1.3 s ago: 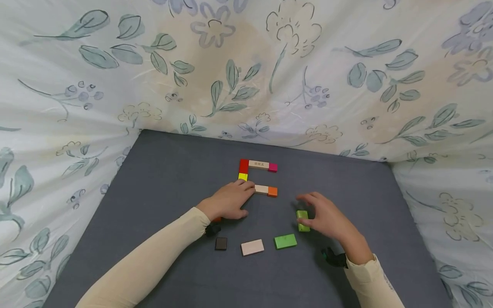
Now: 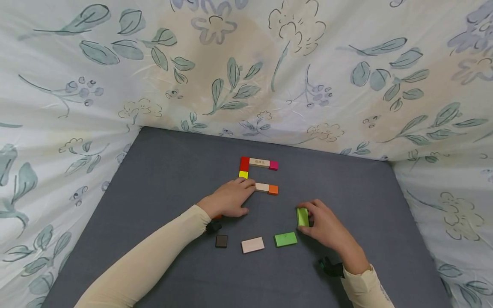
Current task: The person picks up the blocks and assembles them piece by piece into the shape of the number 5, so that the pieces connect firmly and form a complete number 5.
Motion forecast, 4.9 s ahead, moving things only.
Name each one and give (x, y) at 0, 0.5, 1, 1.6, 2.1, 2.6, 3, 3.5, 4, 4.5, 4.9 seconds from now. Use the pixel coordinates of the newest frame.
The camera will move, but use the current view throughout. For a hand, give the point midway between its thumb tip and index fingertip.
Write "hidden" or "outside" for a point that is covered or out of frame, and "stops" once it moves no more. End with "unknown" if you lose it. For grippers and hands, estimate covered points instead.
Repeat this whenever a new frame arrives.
lime green rectangular block: (303, 217) (295, 212) (285, 207) (276, 203) stops
right hand: (300, 219) (293, 214) (282, 210) (273, 206) (270, 204) (270, 204) (270, 204) (270, 204) (275, 196) stops

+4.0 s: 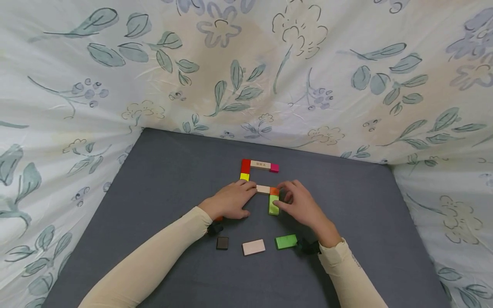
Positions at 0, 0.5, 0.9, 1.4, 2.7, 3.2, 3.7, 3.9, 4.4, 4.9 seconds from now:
green rectangular block: (287, 242) (287, 242) (287, 242) (287, 242) (287, 242) (288, 241) (285, 235) (282, 231) (274, 225) (270, 221)
left hand: (255, 203) (256, 203) (256, 203) (257, 202) (287, 244) (289, 245) (285, 237) (282, 234) (275, 228) (271, 224)

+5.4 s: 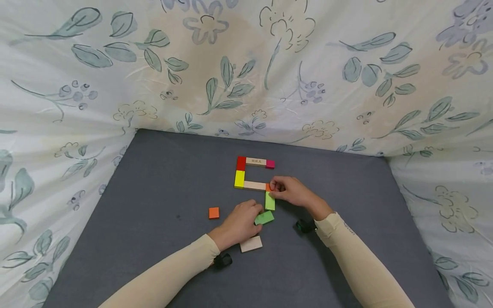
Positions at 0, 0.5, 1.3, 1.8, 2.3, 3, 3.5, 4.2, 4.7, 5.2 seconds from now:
wide pale wooden block: (251, 244) (251, 244) (251, 244) (251, 244) (252, 243) (252, 243) (251, 240) (245, 228) stops
left hand: (265, 222) (264, 222) (265, 222) (262, 220) (258, 244) (257, 246) (255, 243) (249, 230) stops
right hand: (272, 193) (273, 193) (272, 189) (279, 201) (276, 225) stops

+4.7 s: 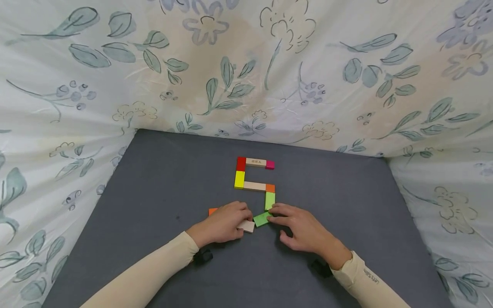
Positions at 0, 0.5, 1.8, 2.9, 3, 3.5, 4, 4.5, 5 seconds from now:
orange square block: (213, 211) (213, 211) (214, 213) (216, 214) (218, 213) (226, 217) stops
left hand: (248, 228) (248, 227) (220, 212) (219, 217) (221, 217) (228, 220) (229, 219) (230, 218) (229, 212)
right hand: (276, 226) (275, 226) (263, 229) (259, 235) stops

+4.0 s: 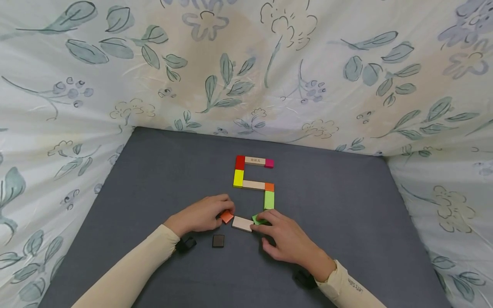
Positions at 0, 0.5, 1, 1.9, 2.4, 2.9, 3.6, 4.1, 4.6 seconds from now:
dark brown square block: (218, 241) (218, 241) (218, 241) (216, 235) (217, 206) (223, 203) (224, 205) (226, 205) hidden
left hand: (228, 219) (229, 218) (228, 211) (217, 237) (218, 210) (224, 207) (231, 212) (231, 213) unknown

